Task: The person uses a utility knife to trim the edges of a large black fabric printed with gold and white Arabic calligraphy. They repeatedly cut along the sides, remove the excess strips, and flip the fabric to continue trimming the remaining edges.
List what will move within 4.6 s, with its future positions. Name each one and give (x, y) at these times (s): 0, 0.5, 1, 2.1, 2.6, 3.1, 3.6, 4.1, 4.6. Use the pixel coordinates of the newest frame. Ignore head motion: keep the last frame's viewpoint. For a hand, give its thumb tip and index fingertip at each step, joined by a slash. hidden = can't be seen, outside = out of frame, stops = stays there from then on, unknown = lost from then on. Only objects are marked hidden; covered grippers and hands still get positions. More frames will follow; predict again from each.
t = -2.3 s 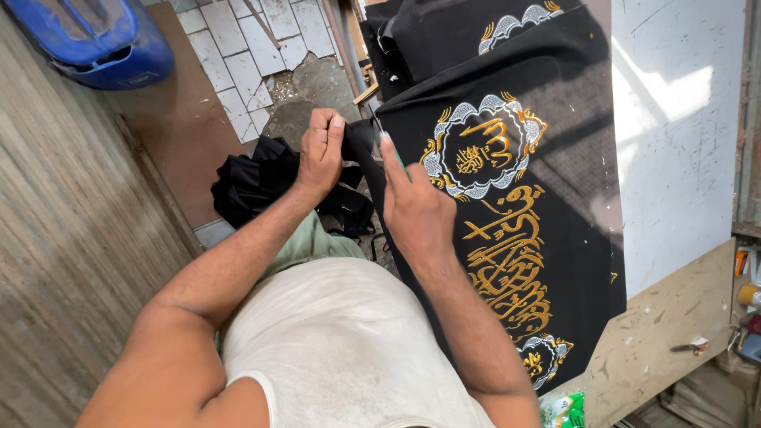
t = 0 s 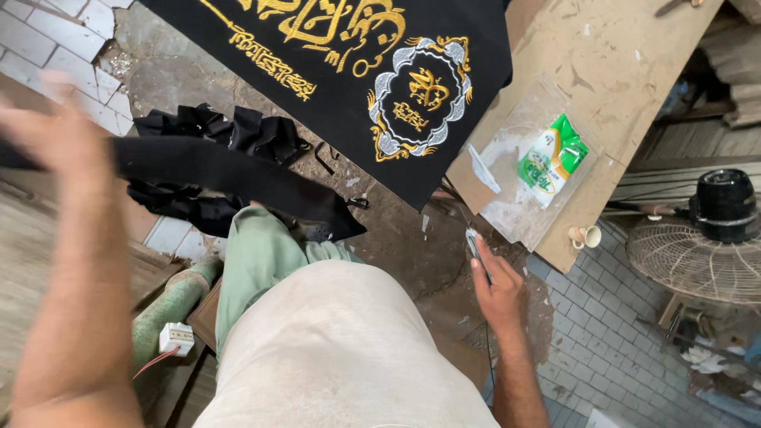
teal utility knife: (476, 250) (466, 277) (339, 126) (133, 35) (342, 211) (384, 214) (342, 108) (350, 45) outside
black fabric panel with large gold calligraphy: (333, 36) (345, 12) outside outside outside outside outside outside outside
short black fabric strip: hidden hidden hidden (149, 78) (217, 151) hidden hidden hidden hidden
left hand: (83, 81)/outside (321, 129)/(254, 64) (158, 25)/(156, 21) (119, 32)/(122, 39) (89, 76)/(95, 85) (333, 185)/(334, 188) outside outside outside
right hand: (476, 263)/(480, 238) (458, 285)/(476, 265) (328, 145)/(346, 112) (165, 70)/(129, 32) (360, 239)/(343, 212) (382, 233)/(387, 209) (335, 116)/(348, 98) (336, 53)/(356, 50) outside

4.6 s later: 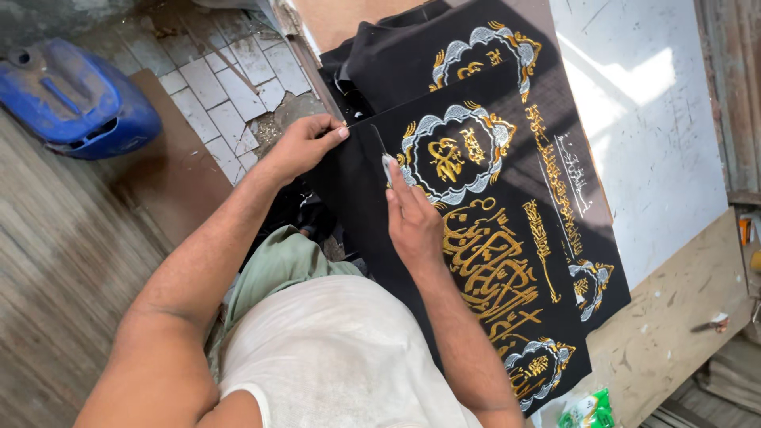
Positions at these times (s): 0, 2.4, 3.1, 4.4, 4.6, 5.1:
teal utility knife: (388, 166) outside outside (399, 286) (412, 331) outside
black fabric panel with large gold calligraphy: (482, 262) (505, 354) (556, 312) (556, 297) (554, 304) (559, 317)
short black fabric strip: hidden hidden hidden (384, 306) (392, 322) (362, 387)
left hand: (345, 132)/(344, 137) (375, 334)/(320, 360) (442, 296)/(441, 254) (390, 274)/(384, 271) (383, 276)/(376, 272) (360, 313)/(344, 302)
right hand: (390, 190)/(394, 159) outside outside (405, 315)/(400, 290) (422, 360)/(416, 336) outside

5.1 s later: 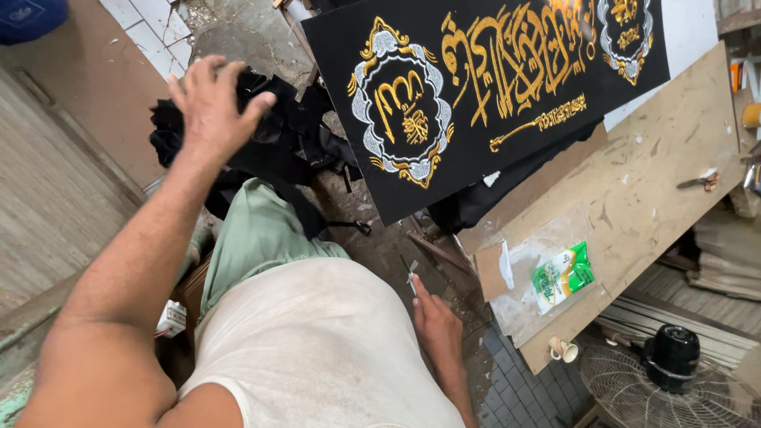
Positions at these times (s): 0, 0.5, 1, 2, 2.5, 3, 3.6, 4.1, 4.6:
teal utility knife: (413, 279) (465, 277) (499, 195) (507, 185) (501, 261) (506, 253) outside outside outside
black fabric panel with large gold calligraphy: (511, 71) (523, 46) outside hidden hidden hidden hidden hidden hidden
black fabric panel with rows of fine calligraphy: (499, 190) (499, 190) (499, 190) outside (425, 42) (420, 74) (433, 24) (433, 18) outside
left hand: (269, 96)/(243, 72) (367, 75)/(375, 77) outside outside outside outside outside outside outside
right hand: (416, 301)/(415, 274) (456, 280)/(476, 263) (484, 201)/(513, 189) (493, 183)/(502, 194) (492, 253)/(487, 264) (492, 240)/(493, 256) outside outside outside

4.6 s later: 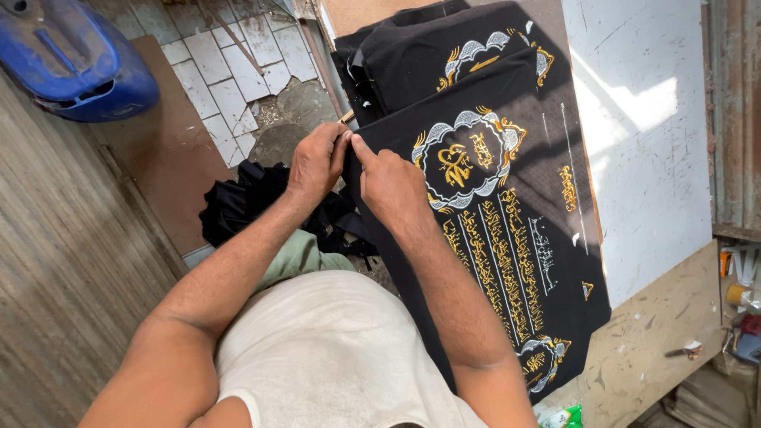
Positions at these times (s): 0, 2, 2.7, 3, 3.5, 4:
teal utility knife: (353, 136) outside outside (479, 403) (399, 288) (373, 271)
black fabric panel with rows of fine calligraphy: (493, 262) (501, 326) (524, 283) (533, 276) (535, 262) (530, 265)
left hand: (350, 136)/(344, 134) (385, 312)/(336, 311) (433, 267)/(435, 228) (368, 269)/(363, 253) (365, 241)/(364, 240) (359, 246)/(355, 243)
right hand: (368, 171)/(356, 137) outside outside (470, 412)/(494, 396) (399, 312)/(406, 290) (380, 297)/(374, 275)

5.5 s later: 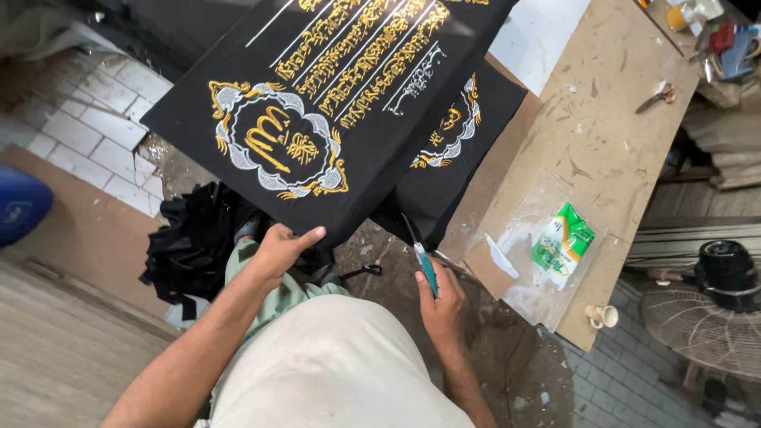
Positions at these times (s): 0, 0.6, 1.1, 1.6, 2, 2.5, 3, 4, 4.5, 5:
teal utility knife: (424, 264) (324, 133) (374, 139) (351, 86) outside outside outside (126, 65) (359, 231) (491, 329)
black fabric panel with rows of fine calligraphy: (351, 59) (231, 108) (285, 59) (316, 96) (328, 88) (333, 84) (340, 87) (338, 109) stops
narrow black fabric strip: hidden hidden hidden hidden hidden hidden hidden (98, 74) (183, 180) (255, 269)
left hand: (318, 232)/(315, 231) outside outside outside/(58, 1) outside/(50, 6) (42, 2)/(50, 11) (40, 1)/(46, 9) outside unknown
right hand: (418, 272)/(426, 256) (320, 143)/(334, 126) (363, 146)/(381, 135) (334, 95)/(348, 90) (62, 15)/outside (68, 24)/outside (45, 11)/outside (159, 91)/(131, 65) (384, 255)/(360, 230) (496, 348)/(495, 326)

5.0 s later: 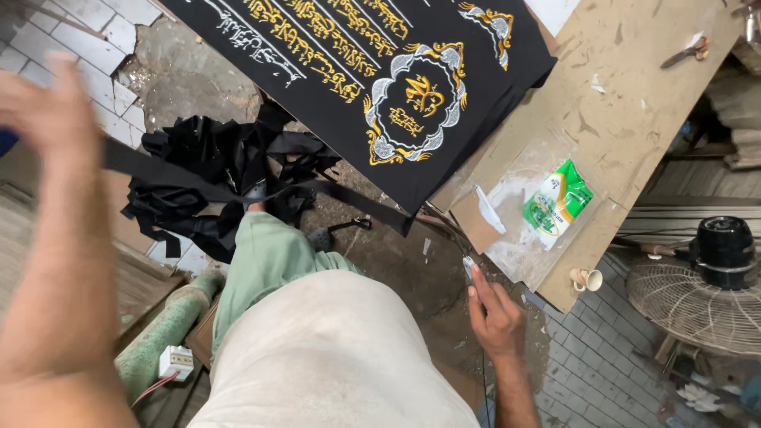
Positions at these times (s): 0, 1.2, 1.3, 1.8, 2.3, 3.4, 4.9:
teal utility knife: (470, 270) (392, 180) (331, 134) (140, 53) (139, 53) (405, 199) (468, 134)
black fabric panel with rows of fine calligraphy: (327, 42) outside outside outside outside outside hidden
black fabric panel with rows of fine calligraphy: (499, 42) (499, 42) (499, 42) (499, 42) (499, 42) (499, 42) outside
left hand: (135, 72)/(32, 40) (176, 67)/(179, 62) (170, 68)/(178, 65) (157, 63)/(165, 66) (148, 61)/(151, 67) (233, 54)/(245, 54) outside
right hand: (473, 290)/(475, 266) (381, 191)/(399, 163) (326, 152)/(335, 118) (178, 90)/(137, 51) (180, 88)/(141, 54) (397, 209)/(411, 184) (445, 142)/(462, 154)

